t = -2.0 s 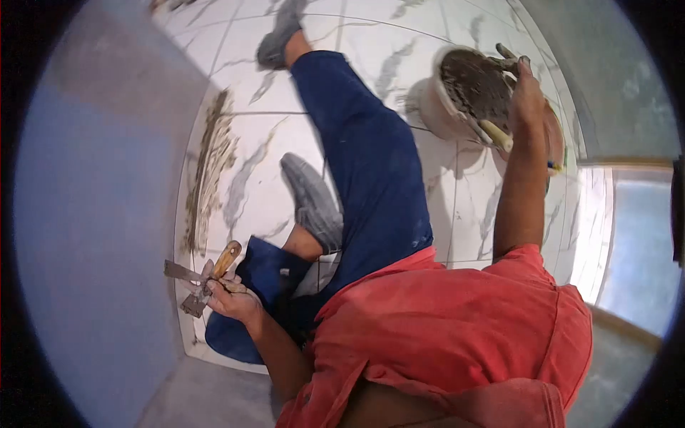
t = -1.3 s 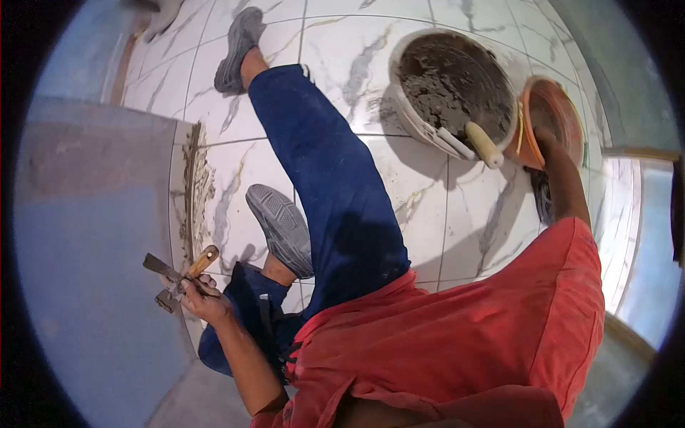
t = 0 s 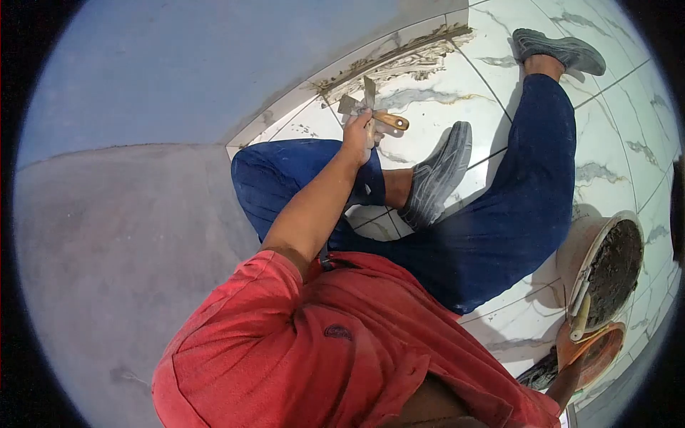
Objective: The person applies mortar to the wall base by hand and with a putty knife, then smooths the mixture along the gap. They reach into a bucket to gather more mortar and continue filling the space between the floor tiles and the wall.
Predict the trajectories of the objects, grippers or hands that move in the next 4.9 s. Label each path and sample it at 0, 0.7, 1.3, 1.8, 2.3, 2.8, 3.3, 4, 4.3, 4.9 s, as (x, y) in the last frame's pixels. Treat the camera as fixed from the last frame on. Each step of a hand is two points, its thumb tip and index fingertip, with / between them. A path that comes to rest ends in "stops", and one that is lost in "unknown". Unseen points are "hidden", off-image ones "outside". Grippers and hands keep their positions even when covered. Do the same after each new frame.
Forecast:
bunch of putty knives with wooden handles: (369, 113) (376, 122) (376, 122) (371, 126) (355, 127) stops
left hand: (369, 112)/(375, 113) (374, 119)/(383, 121) (373, 117)/(388, 122) (365, 121)/(380, 126) (349, 123)/(365, 125) stops
right hand: (606, 341)/(603, 337) (605, 346)/(603, 342) (607, 360)/(608, 365) (605, 240)/(605, 231) (591, 242)/(592, 241) (600, 247)/(600, 241) (608, 256)/(608, 257) (591, 256)/(594, 255) (603, 249)/(605, 257) (602, 266)/(603, 267)

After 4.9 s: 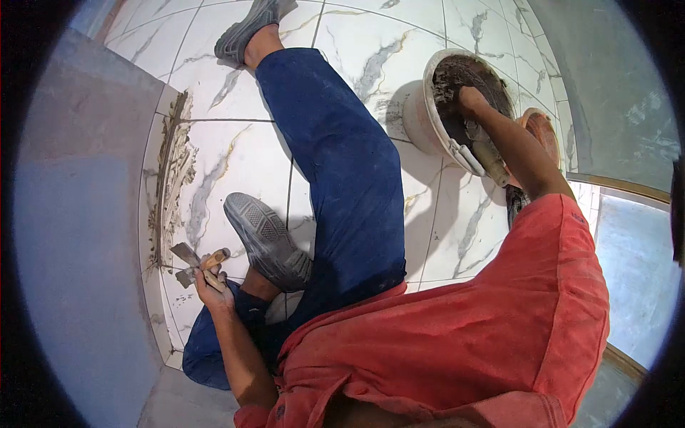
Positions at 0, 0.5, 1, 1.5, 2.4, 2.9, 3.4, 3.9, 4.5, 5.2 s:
right hand: (461, 105)/(462, 104) (464, 126)/(468, 126) (436, 114)/(440, 111) (420, 120)/(416, 121) (439, 92)/(435, 90) (434, 87)/(431, 85) (434, 86)/(432, 86) (439, 86)/(437, 90) (444, 97)/(441, 94) (490, 42)/(488, 37)

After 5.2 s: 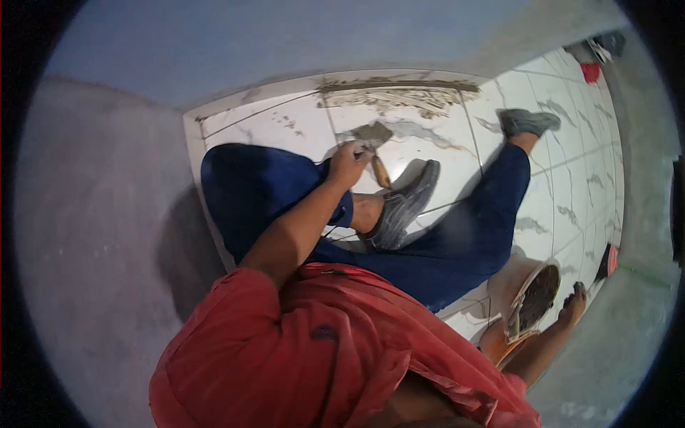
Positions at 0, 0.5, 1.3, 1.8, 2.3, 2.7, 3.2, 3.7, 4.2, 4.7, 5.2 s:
bunch of putty knives with wooden handles: (370, 149) (355, 159) stops
left hand: (371, 154)/(363, 146) (264, 170)/(257, 150) (209, 200)/(200, 188) stops
right hand: (576, 285)/(577, 282) (354, 107)/(353, 104) (234, 124)/(209, 123) (259, 118)/(238, 119) (243, 123)/(223, 122) (265, 115)/(240, 116) (284, 108)/(265, 105) (261, 123)/(241, 118) (251, 119)/(233, 113) (261, 111)/(241, 101) (255, 124)/(243, 114)

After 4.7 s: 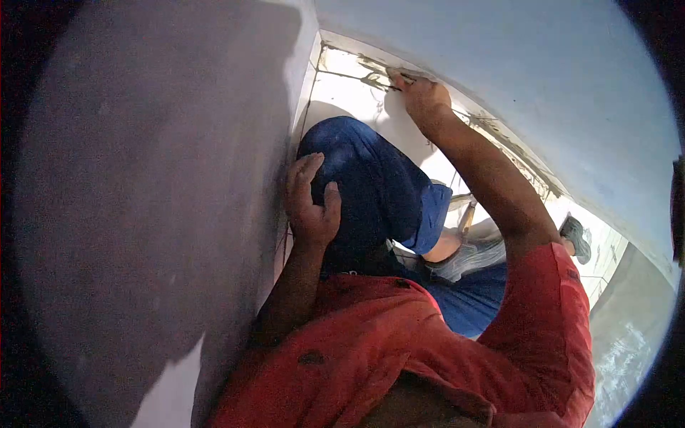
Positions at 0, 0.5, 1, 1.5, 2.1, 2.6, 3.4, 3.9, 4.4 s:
right hand: (412, 96)/(396, 66) (400, 107)/(391, 83) (433, 128)/(433, 99) (392, 117)/(389, 87) (362, 109)/(359, 78) (408, 126)/(411, 93) (425, 138)/(424, 108) (426, 130)/(430, 102) (438, 133)/(447, 108)

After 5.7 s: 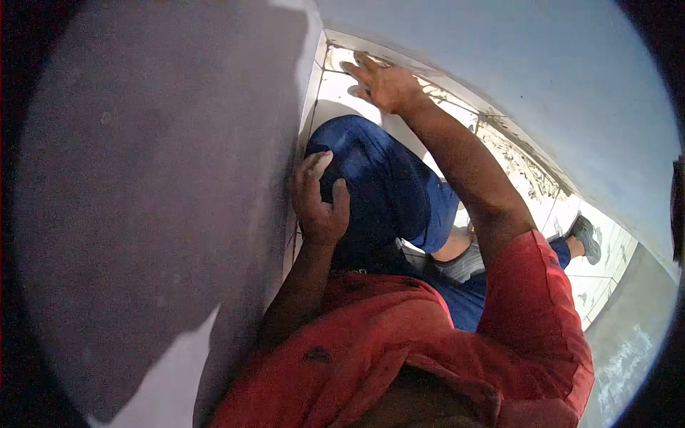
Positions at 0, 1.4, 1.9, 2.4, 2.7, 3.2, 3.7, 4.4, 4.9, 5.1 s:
trowel with cream handle: hidden hidden hidden hidden hidden hidden hidden (472, 367) (488, 371) (483, 367)
left hand: (339, 180)/(329, 154) (339, 181)/(329, 156) (338, 182)/(328, 156) (337, 182)/(328, 156) (337, 180)/(329, 155) (339, 178)/(330, 154) (409, 159)/(396, 132) (438, 116)/(437, 104) (453, 121)/(451, 112) (463, 143)/(461, 130)
right hand: (354, 91)/(348, 63) (343, 84)/(344, 62) (334, 77)/(332, 58) (339, 80)/(343, 58) (340, 79)/(345, 57) (416, 114)/(423, 91) (578, 299)/(587, 295) (488, 356)/(486, 350) (492, 363)/(495, 362) (482, 354)/(480, 353)

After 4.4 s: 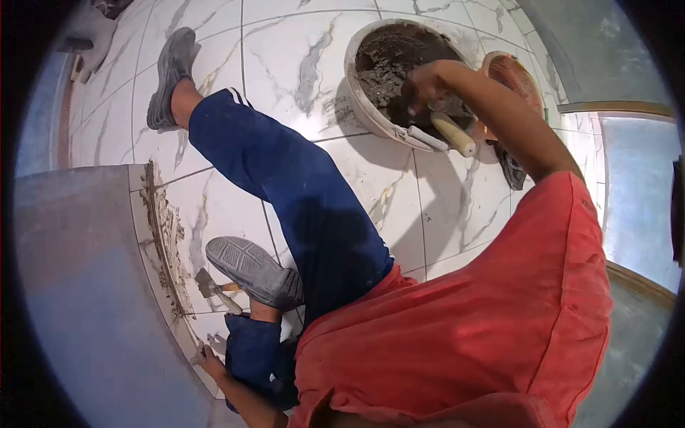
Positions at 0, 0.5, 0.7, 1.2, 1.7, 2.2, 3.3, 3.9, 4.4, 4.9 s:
trowel with cream handle: (449, 131) (456, 76) (450, 89) (462, 97) stops
left hand: (206, 346)/(202, 341) (200, 346)/(197, 342) (203, 346)/(199, 342) (204, 347)/(199, 343) (206, 347)/(198, 343) (206, 346)/(199, 341) (211, 361)/(201, 356) (222, 414)/(210, 411) (236, 417)/(230, 415) (237, 408)/(232, 409)
right hand: (417, 111)/(411, 109) (436, 77)/(434, 68) (421, 115)/(422, 114) (412, 125)/(413, 124) (394, 124)/(397, 123) (406, 130)/(401, 127) (420, 125)/(417, 123) (417, 110)/(410, 107) (429, 71)/(429, 75) (271, 104)/(280, 86)

